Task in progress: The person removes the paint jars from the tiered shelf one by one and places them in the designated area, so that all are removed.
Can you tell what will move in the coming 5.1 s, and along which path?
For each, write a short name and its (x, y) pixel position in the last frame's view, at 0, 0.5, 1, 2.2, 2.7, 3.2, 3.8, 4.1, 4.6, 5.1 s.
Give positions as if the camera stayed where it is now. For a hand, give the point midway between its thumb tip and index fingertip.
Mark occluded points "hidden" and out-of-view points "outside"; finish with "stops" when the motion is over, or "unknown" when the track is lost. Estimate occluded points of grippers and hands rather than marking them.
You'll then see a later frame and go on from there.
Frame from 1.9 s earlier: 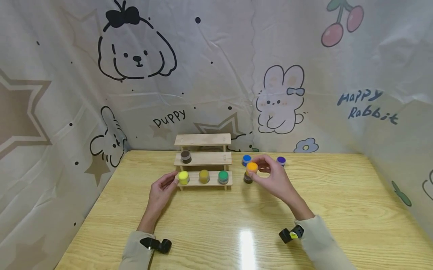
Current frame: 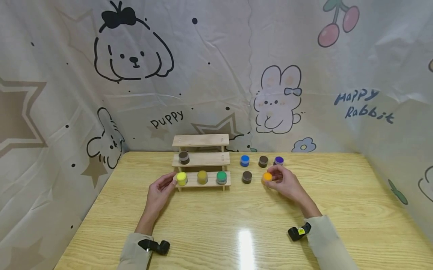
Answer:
dark brown paint jar: (184, 157) (184, 157) (184, 157) (184, 157) (183, 157) (184, 157) (191, 158) (200, 159) (218, 162) (239, 163)
right hand: (264, 176) (262, 168) (240, 165) (192, 153) (185, 153) (184, 155) (190, 157) (199, 158) (216, 161) (237, 163)

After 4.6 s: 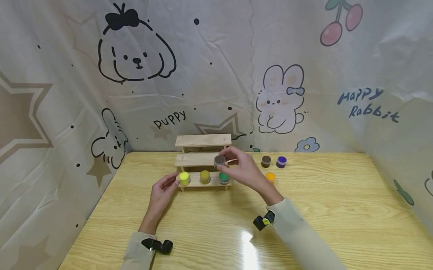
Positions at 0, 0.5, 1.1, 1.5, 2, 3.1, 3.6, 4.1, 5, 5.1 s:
dark brown paint jar: (220, 162) (242, 163) (269, 164) (279, 168) (285, 174) (285, 178) stops
right hand: (218, 161) (239, 163) (266, 163) (276, 166) (283, 172) (284, 167) (274, 165) (258, 170) (227, 173) (225, 173)

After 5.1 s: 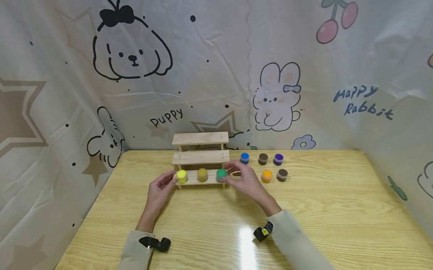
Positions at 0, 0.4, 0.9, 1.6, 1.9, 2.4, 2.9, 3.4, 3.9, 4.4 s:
green paint jar: (221, 175) (221, 175) (223, 176) (233, 183) (242, 185) (248, 189) stops
right hand: (222, 171) (219, 173) (220, 174) (231, 181) (238, 183) (245, 187) (247, 189) (247, 188) (240, 179) (222, 175)

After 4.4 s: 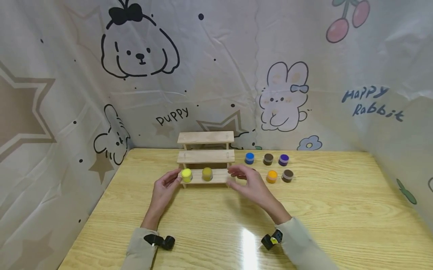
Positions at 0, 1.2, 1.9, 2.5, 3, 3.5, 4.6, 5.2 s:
ochre paint jar: (207, 174) (207, 174) (209, 174) (217, 179) (232, 185) (249, 190) (272, 193) (275, 195)
right hand: (227, 174) (206, 172) (208, 173) (215, 178) (229, 183) (246, 188) (270, 190) (273, 193)

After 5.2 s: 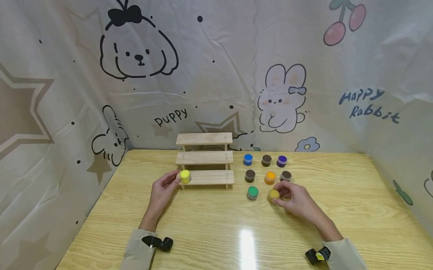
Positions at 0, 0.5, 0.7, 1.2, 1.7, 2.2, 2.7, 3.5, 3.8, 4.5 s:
right hand: (271, 194) (271, 191) (271, 187) (252, 179) (230, 174) (212, 170) (198, 171) (188, 173) stops

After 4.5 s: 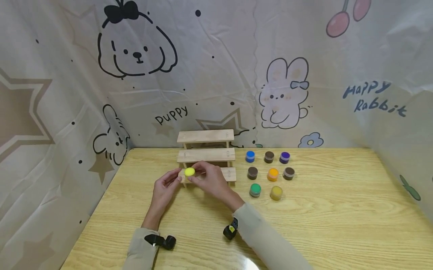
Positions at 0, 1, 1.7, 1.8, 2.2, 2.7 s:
bright yellow paint jar: (189, 174) (222, 182) (253, 187) (258, 188) (281, 186) (295, 185)
right hand: (190, 172) (220, 181) (250, 186) (256, 187) (277, 185) (292, 183)

